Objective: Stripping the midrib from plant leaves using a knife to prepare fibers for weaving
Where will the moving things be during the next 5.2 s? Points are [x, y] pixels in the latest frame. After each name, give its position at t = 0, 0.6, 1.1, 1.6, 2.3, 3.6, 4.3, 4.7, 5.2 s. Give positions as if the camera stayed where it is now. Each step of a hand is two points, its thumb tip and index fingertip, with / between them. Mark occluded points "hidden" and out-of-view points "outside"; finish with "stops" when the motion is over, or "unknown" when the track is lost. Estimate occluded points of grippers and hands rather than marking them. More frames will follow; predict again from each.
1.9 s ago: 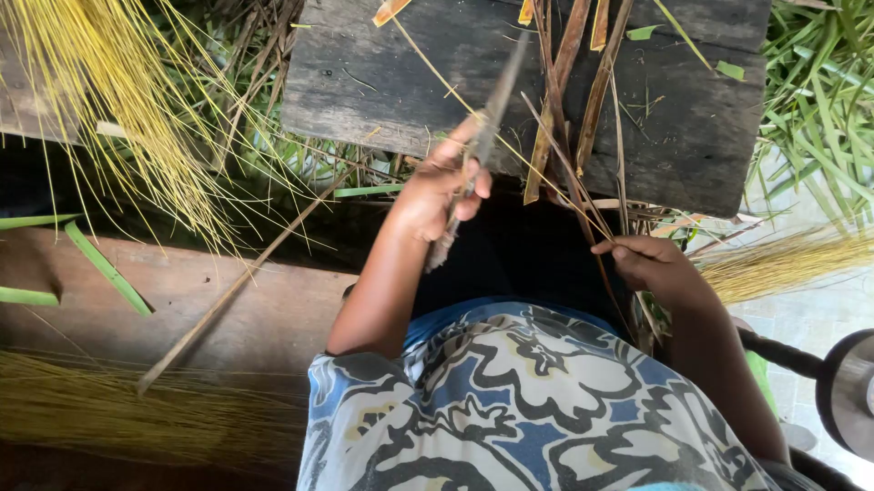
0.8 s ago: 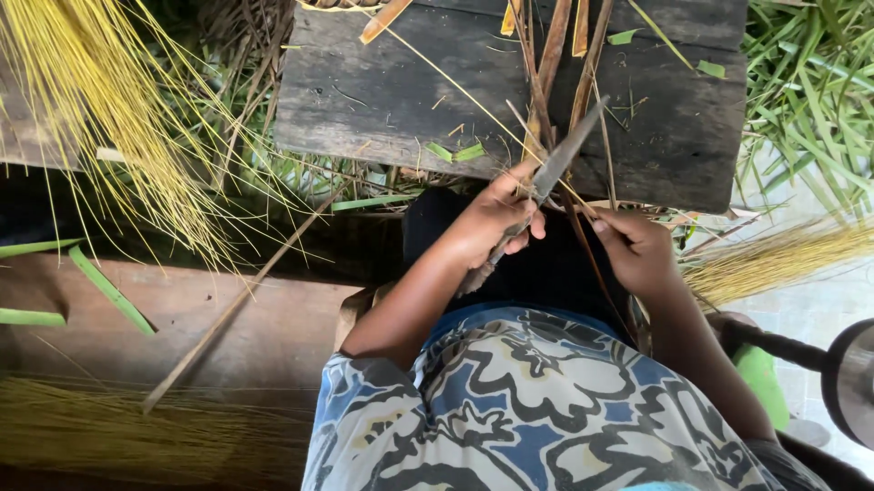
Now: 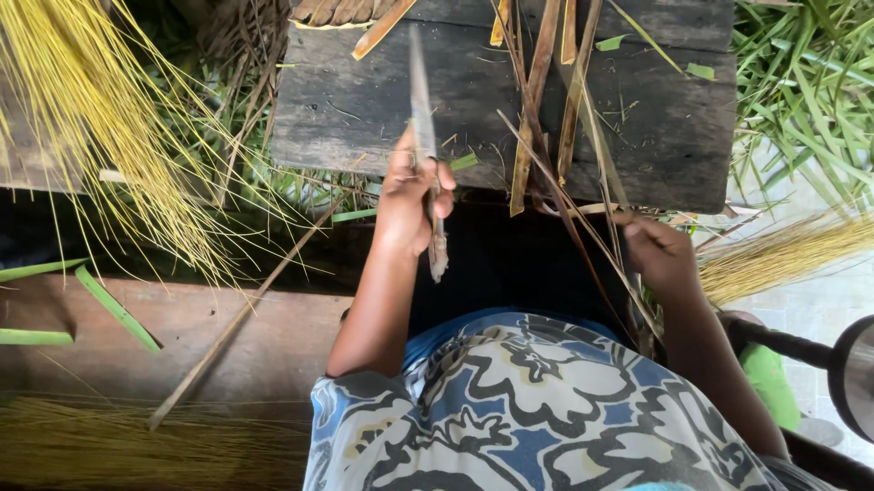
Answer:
long metal knife: [427, 153] [526, 194] [548, 213] [545, 211] [514, 189] [531, 200] [547, 220] [523, 203] [466, 174]
thin yellow leaf midrib: [595, 130] [440, 120] [465, 115] [480, 116] [483, 121] [501, 118] [505, 119] [484, 129] [459, 134]
left hand: [428, 162]/[421, 119] [510, 220]/[526, 173] [533, 237]/[549, 190] [535, 230]/[546, 183] [504, 213]/[508, 167] [520, 224]/[523, 178] [533, 238]/[546, 199] [508, 226]/[517, 185] [467, 190]/[468, 149]
right hand: [631, 229]/[619, 220] [574, 229]/[561, 222] [554, 206]/[546, 225] [563, 208]/[554, 231] [561, 220]/[546, 216] [564, 231]/[553, 246] [569, 223]/[556, 236] [566, 243]/[556, 257] [563, 247]/[555, 257]

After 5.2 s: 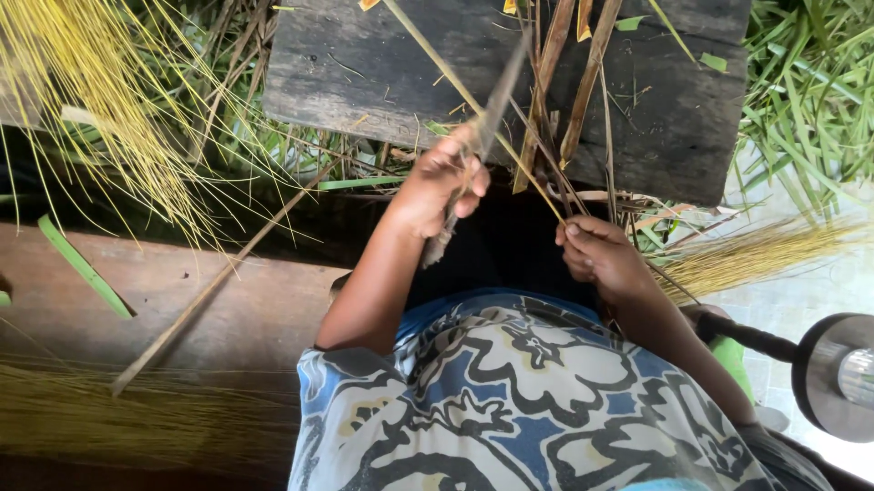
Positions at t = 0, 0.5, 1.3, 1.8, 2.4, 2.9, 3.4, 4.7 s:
long metal knife: [478, 145] [552, 201] [465, 123] [551, 196] [540, 186] [545, 195] [524, 173] [563, 214]
thin yellow leaf midrib: [471, 102] [501, 95] [579, 100] [454, 92] [461, 98] [484, 96] [484, 103] [505, 105]
left hand: [478, 162]/[482, 118] [538, 220]/[556, 174] [467, 165]/[471, 135] [543, 214]/[556, 170] [524, 209]/[539, 162] [531, 216]/[547, 174] [513, 195]/[523, 156] [539, 235]/[564, 194]
right hand: [569, 229]/[559, 239] [569, 210]/[555, 215] [608, 204]/[590, 209] [575, 196]/[576, 195] [571, 197]/[554, 198] [562, 188]/[557, 210] [555, 207]/[540, 206] [586, 208]/[583, 225]

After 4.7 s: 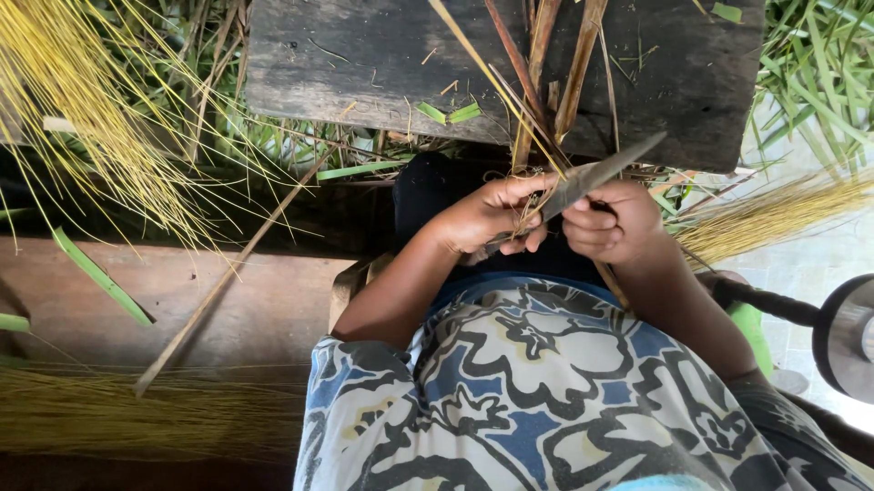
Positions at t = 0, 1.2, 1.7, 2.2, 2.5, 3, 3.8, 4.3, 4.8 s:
long metal knife: [563, 195] [554, 193] [532, 163] [544, 172] [499, 130] [481, 122] [558, 178] [576, 200] [581, 211]
thin yellow leaf midrib: [494, 82] [513, 85] [520, 101] [510, 90] [485, 100] [686, 81] [685, 180] [682, 216] [690, 236]
left hand: [539, 219]/[563, 174] [534, 213]/[558, 170] [520, 182]/[529, 140] [527, 195]/[542, 156] [490, 156]/[491, 118] [482, 150]/[476, 109] [547, 200]/[554, 159] [561, 225]/[579, 185] [565, 233]/[584, 197]
right hand: [587, 188]/[584, 205] [560, 181]/[555, 203] [564, 196]/[566, 216] [568, 197]/[569, 218] [577, 212]/[584, 232] [622, 166]/[609, 150] [589, 167]/[596, 159] [606, 175]/[618, 176] [607, 171]/[626, 185]

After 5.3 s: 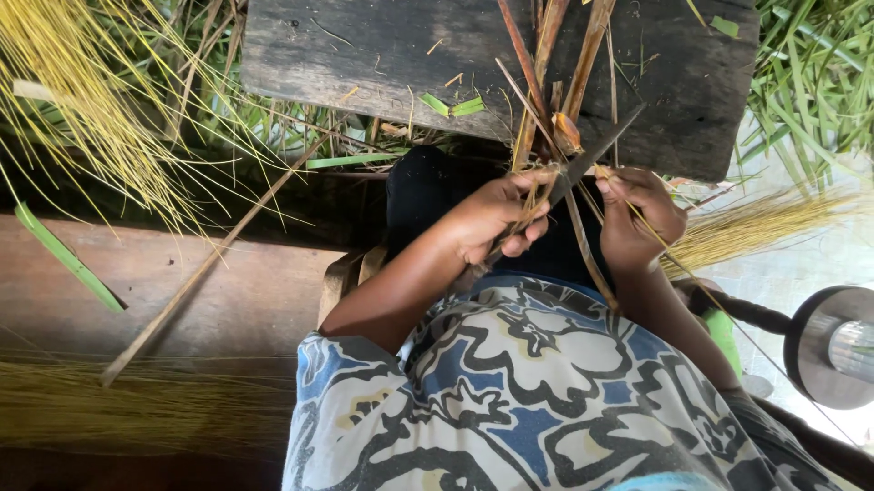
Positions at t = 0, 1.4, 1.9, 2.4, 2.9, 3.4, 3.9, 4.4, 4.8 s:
long metal knife: [560, 188] [546, 171] [560, 184] [521, 150] [503, 144] [553, 188] [514, 152] [468, 136] [557, 193]
thin yellow leaf midrib: [676, 262] [664, 250] [667, 251] [655, 244] [657, 253] [630, 266] stops
left hand: [549, 206]/[561, 177] [539, 189]/[544, 152] [549, 205]/[558, 163] [515, 163]/[518, 126] [500, 147]/[502, 113] [540, 203]/[554, 168] [508, 165]/[515, 133] [471, 130]/[469, 101] [542, 210]/[558, 175]
right hand: [597, 177]/[610, 188] [592, 180]/[584, 174] [600, 187]/[590, 182] [599, 195]/[591, 190] [598, 192]/[597, 187] [575, 190]/[579, 183] [566, 199]/[572, 198] [581, 207]/[588, 206] [579, 196]/[576, 194]

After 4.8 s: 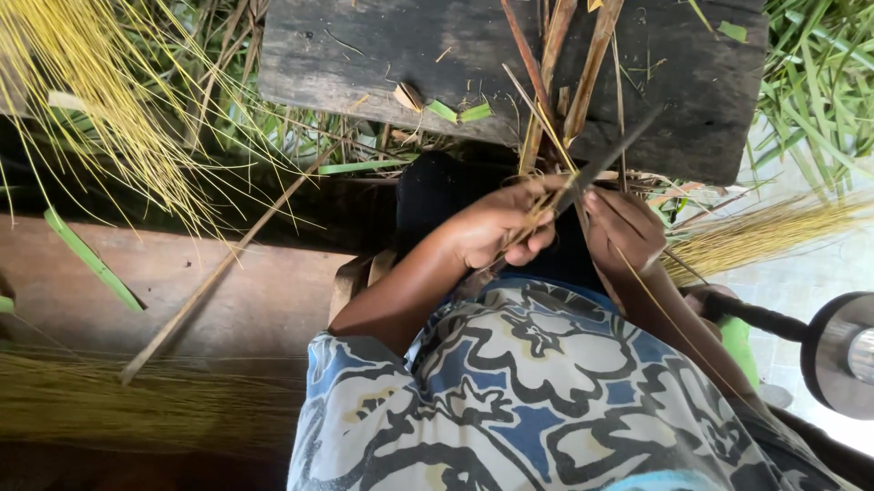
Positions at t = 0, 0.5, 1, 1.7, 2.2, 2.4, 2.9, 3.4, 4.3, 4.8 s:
long metal knife: [565, 198] [569, 198] [483, 151] [569, 202] [564, 197] [560, 198] [525, 152] [565, 204] [442, 120] [391, 109]
thin yellow leaf midrib: [635, 273] [648, 260] [654, 231] [604, 108] [551, 109] [544, 112] [531, 146] [565, 144] [525, 142] [561, 152]
left hand: [550, 215]/[566, 181] [555, 218]/[575, 176] [486, 144]/[490, 118] [552, 218]/[566, 167] [547, 211]/[563, 172] [545, 209]/[561, 173] [511, 176]/[522, 137] [556, 215]/[572, 185] [445, 138]/[441, 91] [396, 125]/[382, 74]
right hand: [587, 201]/[584, 199] [592, 198]/[595, 194] [627, 205]/[620, 196] [579, 192]/[569, 190] [574, 215]/[574, 210] [589, 232]/[586, 222] [615, 289]/[604, 281] [582, 251]/[577, 250] [707, 277]/[691, 265] [719, 295]/[755, 263]

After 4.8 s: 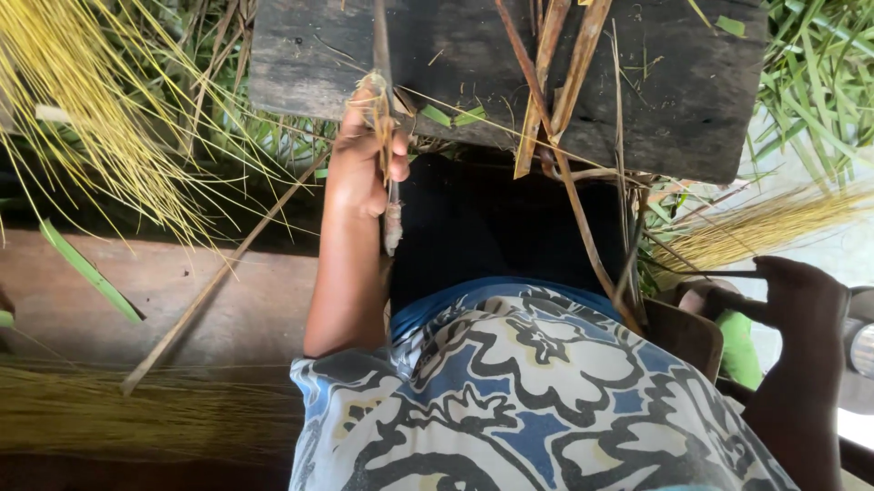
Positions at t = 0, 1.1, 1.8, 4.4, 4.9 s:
long metal knife: [386, 116] [642, 217] [671, 219] [596, 200] [561, 212]
thin yellow leaf midrib: [560, 151] [738, 212] [757, 223] hidden hidden
left hand: [392, 132]/[376, 81] [656, 253]/[643, 232] [682, 252]/[673, 231] [599, 245]/[596, 225] [569, 248]/[559, 241]
right hand: [722, 295]/[759, 261] [746, 193]/[744, 194] [712, 241]/[712, 240] unknown

